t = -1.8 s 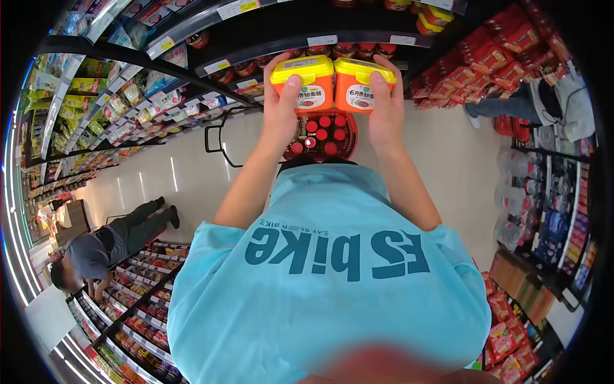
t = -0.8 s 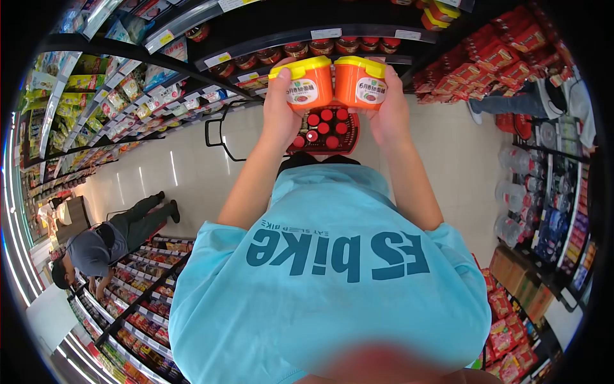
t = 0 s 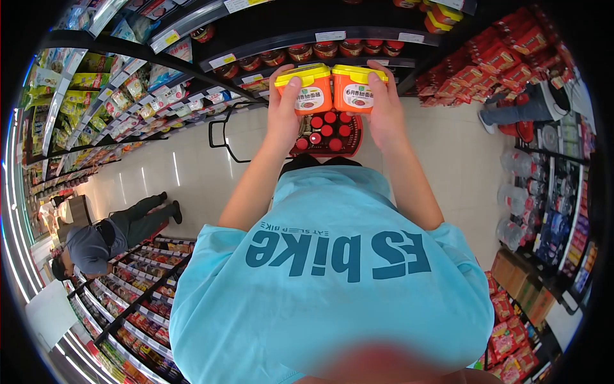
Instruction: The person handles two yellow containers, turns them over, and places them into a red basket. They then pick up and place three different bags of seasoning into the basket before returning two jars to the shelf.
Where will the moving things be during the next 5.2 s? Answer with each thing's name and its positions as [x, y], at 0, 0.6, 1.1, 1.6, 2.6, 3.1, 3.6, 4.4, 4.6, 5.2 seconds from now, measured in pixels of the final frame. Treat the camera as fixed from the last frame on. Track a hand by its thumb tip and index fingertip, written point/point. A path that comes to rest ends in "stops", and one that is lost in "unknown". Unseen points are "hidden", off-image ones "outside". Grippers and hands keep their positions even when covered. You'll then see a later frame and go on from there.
orange tub with yellow lid: [358, 88] [355, 89] [352, 90] [352, 89] [364, 85] [370, 89] [378, 87] [368, 99] [368, 101] [373, 104]
left hand: [292, 79]/[295, 67] [290, 82]/[286, 69] [286, 84]/[285, 70] [301, 90]/[287, 70] [321, 117]/[294, 54] [321, 123]/[304, 53] [315, 117]/[306, 54] [304, 119]/[306, 59] [300, 120]/[308, 65] [297, 118]/[314, 65]
right hand: [378, 72]/[365, 67] [369, 75]/[365, 64] [363, 77]/[362, 64] [349, 87]/[359, 64] [357, 114]/[375, 51] [365, 122]/[378, 58] [372, 120]/[387, 58] [371, 122]/[371, 73] [378, 123]/[364, 83] [387, 133]/[385, 71]

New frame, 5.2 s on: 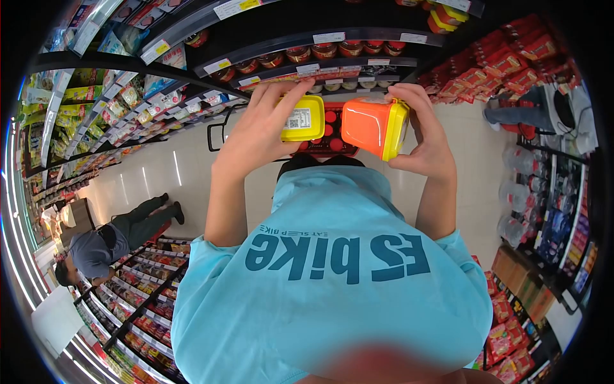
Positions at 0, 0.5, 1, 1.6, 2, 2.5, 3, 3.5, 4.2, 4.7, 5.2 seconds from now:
orange tub with yellow lid: [301, 118] [299, 118] [288, 121] [256, 118] [242, 106] [269, 115] [300, 132] [298, 132] [296, 121] stops
orange tub with yellow lid: [375, 128] [368, 119] [317, 129] [171, 125] [264, 87] [319, 101] [333, 123] [319, 118] [316, 120] [308, 117] [298, 112]
left hand: [295, 138]/[312, 83] [294, 138]/[307, 81] [282, 140]/[290, 86] [247, 136]/[250, 84] [242, 121]/[224, 74] [275, 123]/[258, 97] [305, 138]/[291, 125] [303, 135]/[289, 128] [294, 121]/[285, 116] [300, 141]/[292, 135] [300, 139]/[294, 135]
right hand: [389, 156]/[389, 93] [380, 150]/[390, 89] [360, 173]/[366, 98] [332, 149]/[315, 87] [335, 118]/[330, 76] [343, 110]/[341, 106] [335, 133]/[347, 134] [324, 128]/[334, 128] [319, 130]/[335, 131] [311, 127]/[327, 126] [303, 123]/[318, 115]

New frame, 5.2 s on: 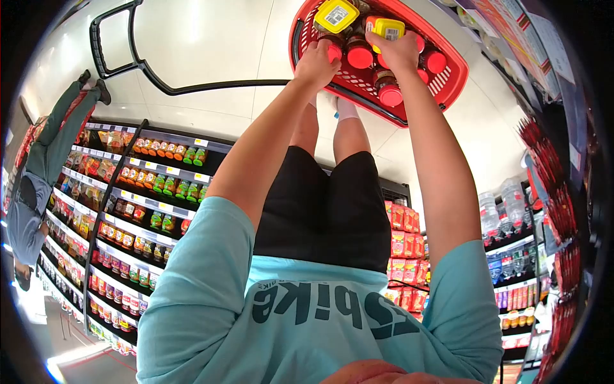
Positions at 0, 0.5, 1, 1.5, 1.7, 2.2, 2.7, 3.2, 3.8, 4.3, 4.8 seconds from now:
orange tub with yellow lid: [387, 32] [393, 34] [428, 65] [427, 61] [424, 61] [413, 61] [364, 42] [353, 39] [357, 44] stops
left hand: [337, 59]/[326, 41] [337, 57]/[328, 42] [334, 63]/[326, 48] [338, 70]/[331, 54] [341, 73]/[335, 58] [348, 84]/[342, 67] [336, 73]/[330, 58] [336, 69]/[327, 56] [373, 107]/[363, 87] [526, 312]/[541, 292] unknown
right hand: [367, 36]/[402, 37] [376, 40]/[408, 36] [411, 63]/[441, 73] [409, 58]/[437, 70] [410, 61]/[436, 71] [394, 62]/[426, 68] [345, 41]/[377, 45] [343, 40]/[379, 45] [403, 133]/[419, 131] [538, 285]/[543, 263] unknown

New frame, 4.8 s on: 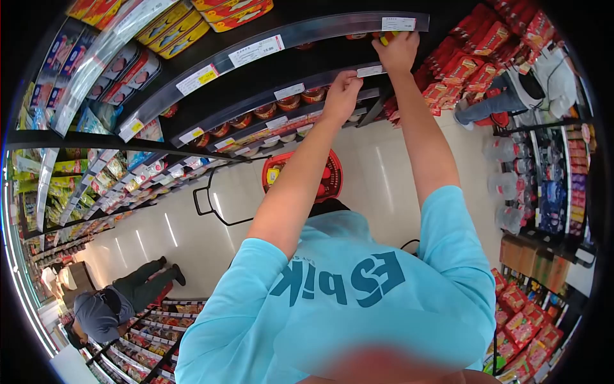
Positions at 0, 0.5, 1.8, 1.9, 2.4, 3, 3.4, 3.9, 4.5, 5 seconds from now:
orange tub with yellow lid: [390, 36] [395, 39] hidden hidden hidden [335, 83] [333, 131] [299, 168] [300, 184] [292, 170]
orange tub with yellow lid: [383, 41] [388, 49] [299, 68] [297, 68] [284, 53] [297, 58] [279, 73] stops
left hand: [359, 79]/[357, 75] [343, 85]/[343, 81] [303, 84]/[282, 72] [306, 76]/[286, 57] [312, 73]/[302, 54] [311, 70]/[294, 52] [313, 124]/[312, 116] [284, 162]/[291, 161] [288, 196]/[295, 199] [281, 199]/[288, 198]
right hand: [377, 37]/[406, 27] [375, 24]/[384, 10] [282, 48]/[290, 32] [283, 52]/[288, 35] [287, 58]/[291, 42] [328, 85]/[344, 73] [329, 132]/[332, 126] [290, 171]/[298, 164] [292, 189]/[307, 181] [289, 177]/[295, 163]

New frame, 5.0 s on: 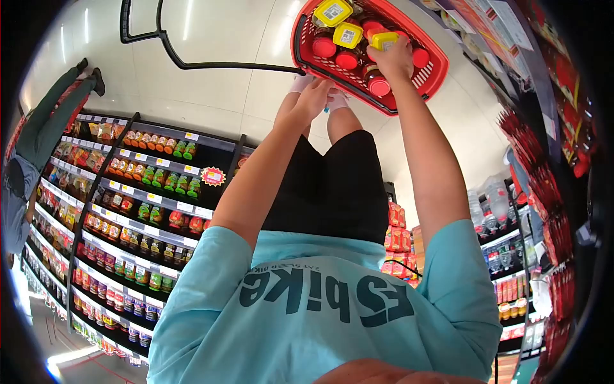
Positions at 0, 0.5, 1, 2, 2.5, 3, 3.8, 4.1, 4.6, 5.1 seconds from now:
orange tub with yellow lid: hidden hidden hidden hidden hidden hidden [433, 193] [375, 116] [353, 68] [345, 56]
left hand: [329, 78]/[338, 82] [329, 78]/[336, 80] [358, 89]/[363, 86] unknown
right hand: [369, 50]/[399, 40] [374, 56]/[401, 47] [389, 84]/[415, 79] unknown

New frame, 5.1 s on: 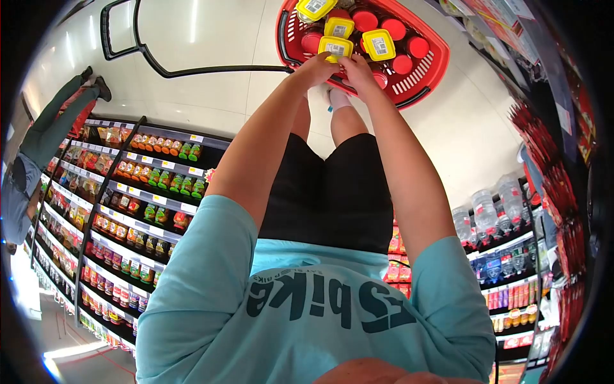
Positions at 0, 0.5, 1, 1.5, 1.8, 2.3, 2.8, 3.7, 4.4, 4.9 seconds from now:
red shopping basket with black pull handle: [363, 47] [363, 47] [363, 47] [363, 47] [363, 40] [355, 47] [319, 64] [123, 88] [58, 108] [48, 120]
left hand: [321, 80]/[332, 70] [330, 71]/[323, 67] [236, 150]/[230, 129] [114, 79]/[106, 75] [101, 55]/[100, 46] [101, 99]/[109, 95] [121, 166]/[119, 163] [44, 140]/[44, 144] [24, 131]/[27, 127] [36, 141]/[41, 135]
right hand: [340, 57]/[337, 59] [371, 100]/[373, 99] [395, 178]/[400, 157] [364, 215]/[363, 212] [295, 232]/[306, 227] [227, 248]/[247, 238] [208, 238]/[217, 229] [133, 224]/[144, 214] [107, 211]/[119, 204] [99, 204]/[111, 196]

